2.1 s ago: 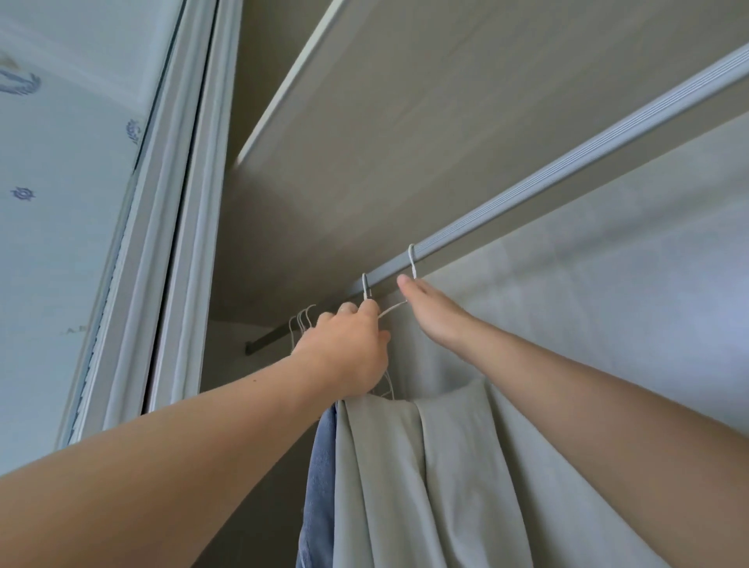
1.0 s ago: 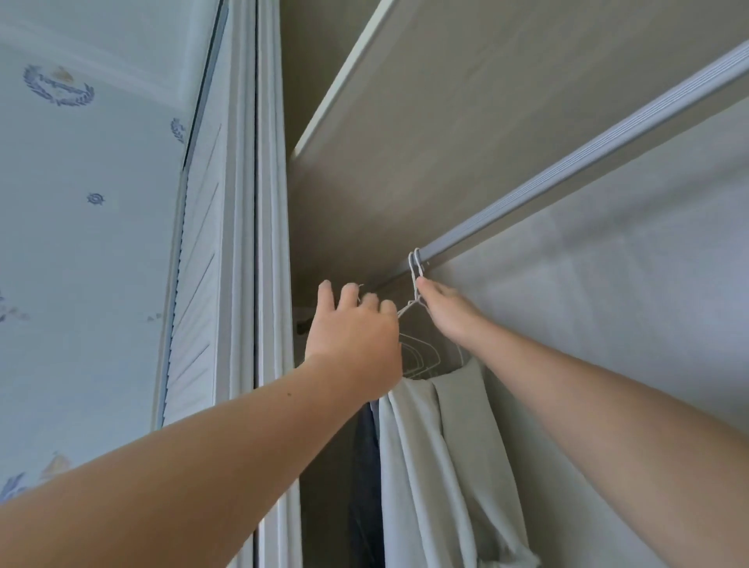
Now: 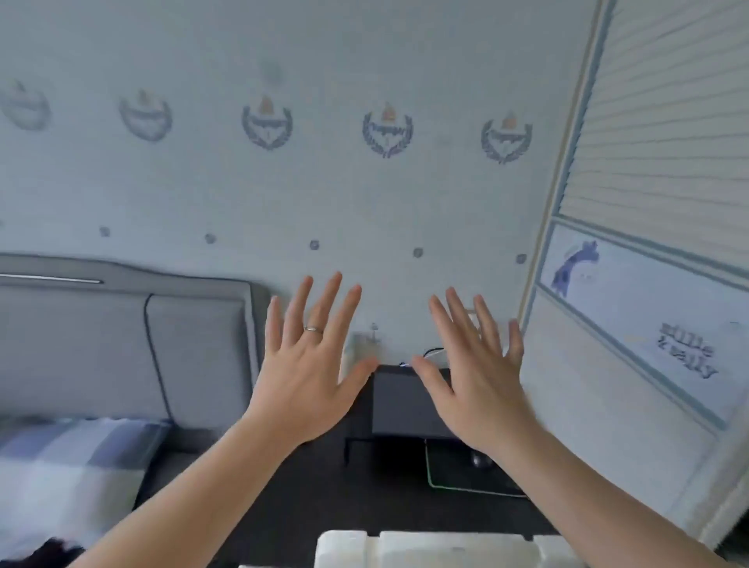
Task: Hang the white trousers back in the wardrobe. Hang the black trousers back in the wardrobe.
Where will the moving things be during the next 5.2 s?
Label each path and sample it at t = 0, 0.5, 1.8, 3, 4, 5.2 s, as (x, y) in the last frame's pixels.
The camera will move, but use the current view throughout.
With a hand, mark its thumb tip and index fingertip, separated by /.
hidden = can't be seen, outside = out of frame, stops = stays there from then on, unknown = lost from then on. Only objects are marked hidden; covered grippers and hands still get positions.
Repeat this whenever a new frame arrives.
left hand: (373, 351)/(352, 283) outside outside outside outside outside
right hand: (417, 354)/(433, 298) (70, 540)/(89, 470) outside outside outside outside

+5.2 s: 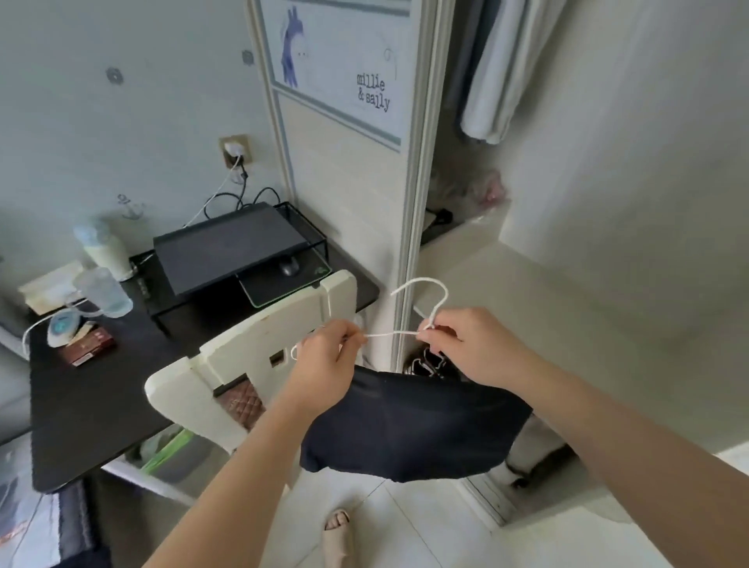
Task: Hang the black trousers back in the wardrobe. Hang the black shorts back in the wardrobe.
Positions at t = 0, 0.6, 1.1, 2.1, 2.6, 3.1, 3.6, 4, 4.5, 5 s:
black trousers on a hanger: (410, 427) (561, 298) (613, 146) outside outside outside outside outside outside outside
left hand: (356, 334)/(363, 344) (523, 137)/(533, 125) outside outside outside outside outside outside outside outside
right hand: (421, 330)/(436, 347) (629, 99)/(624, 112) outside outside outside outside outside outside outside outside

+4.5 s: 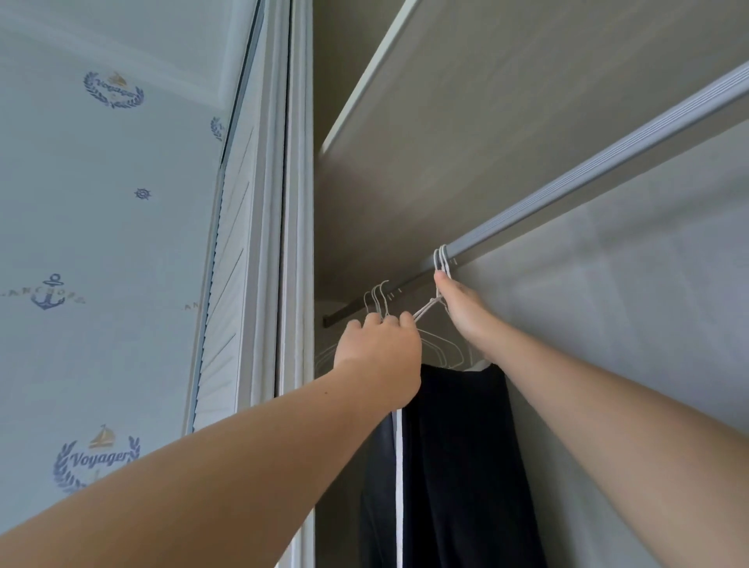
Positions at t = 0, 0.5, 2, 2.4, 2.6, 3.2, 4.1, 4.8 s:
black trousers on a hanger: (468, 474) outside stops
left hand: (397, 361)/(402, 315) (145, 478)/(170, 374) unknown
right hand: (436, 267)/(436, 281) (317, 428)/(347, 351) unknown

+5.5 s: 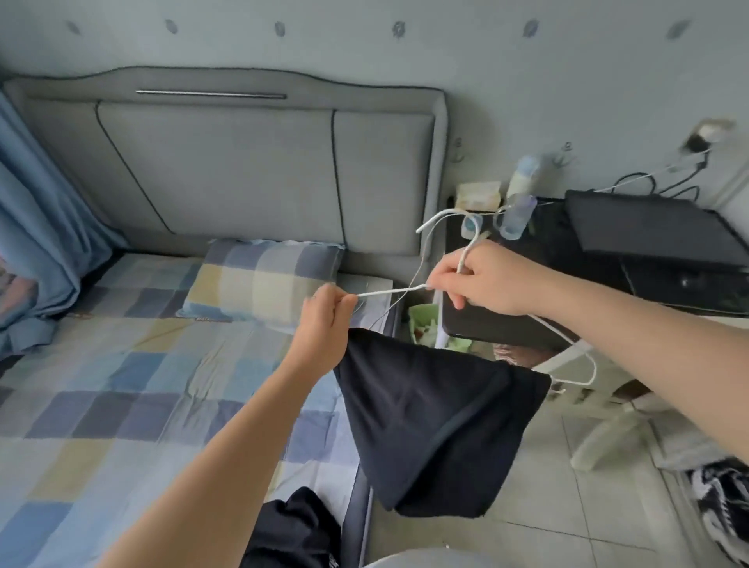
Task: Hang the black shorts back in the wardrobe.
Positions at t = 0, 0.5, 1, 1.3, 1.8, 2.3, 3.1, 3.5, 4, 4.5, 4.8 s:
black sweatpants on a hanger: (439, 422) (601, 484) outside outside outside outside hidden hidden hidden hidden outside
left hand: (346, 296)/(348, 312) (646, 319)/(634, 297) outside outside unknown
right hand: (430, 278)/(436, 298) outside outside unknown

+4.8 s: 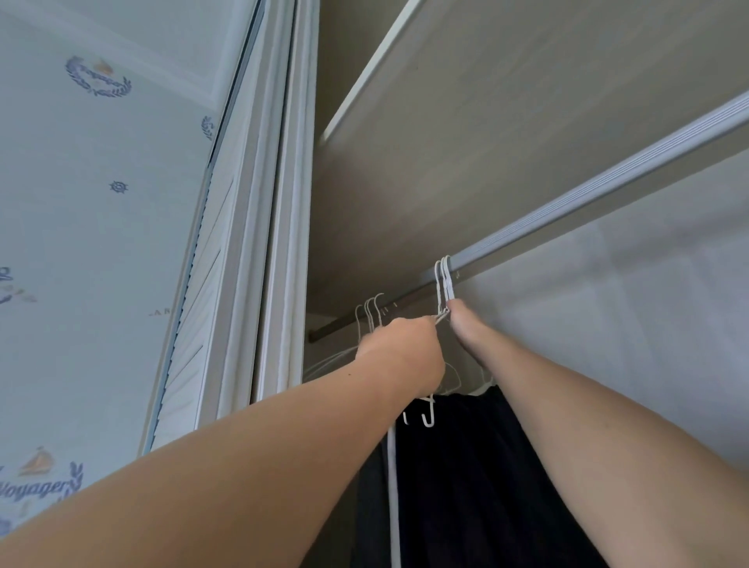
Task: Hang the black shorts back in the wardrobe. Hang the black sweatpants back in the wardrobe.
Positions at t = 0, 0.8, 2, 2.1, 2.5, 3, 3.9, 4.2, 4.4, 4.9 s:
black sweatpants on a hanger: (486, 486) outside hidden hidden hidden hidden hidden hidden hidden hidden
left hand: (414, 352)/(426, 334) (341, 383)/(335, 326) unknown
right hand: (449, 298)/(442, 310) (433, 312)/(448, 266) unknown

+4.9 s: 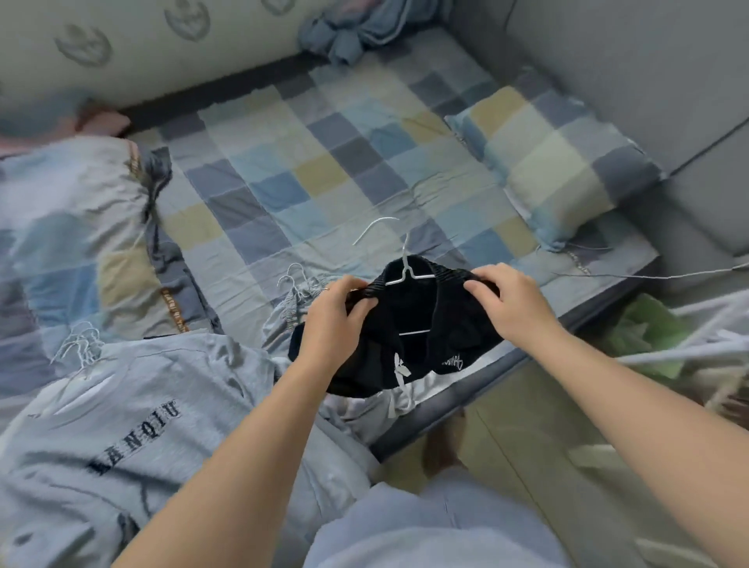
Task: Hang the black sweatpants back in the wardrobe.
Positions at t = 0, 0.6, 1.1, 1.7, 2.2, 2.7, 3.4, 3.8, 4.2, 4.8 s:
black shorts with white drawstring on a hanger: (404, 334) (731, 494) outside hidden hidden hidden hidden hidden hidden hidden
left hand: (373, 298)/(369, 289) outside unknown
right hand: (468, 282)/(468, 279) outside unknown

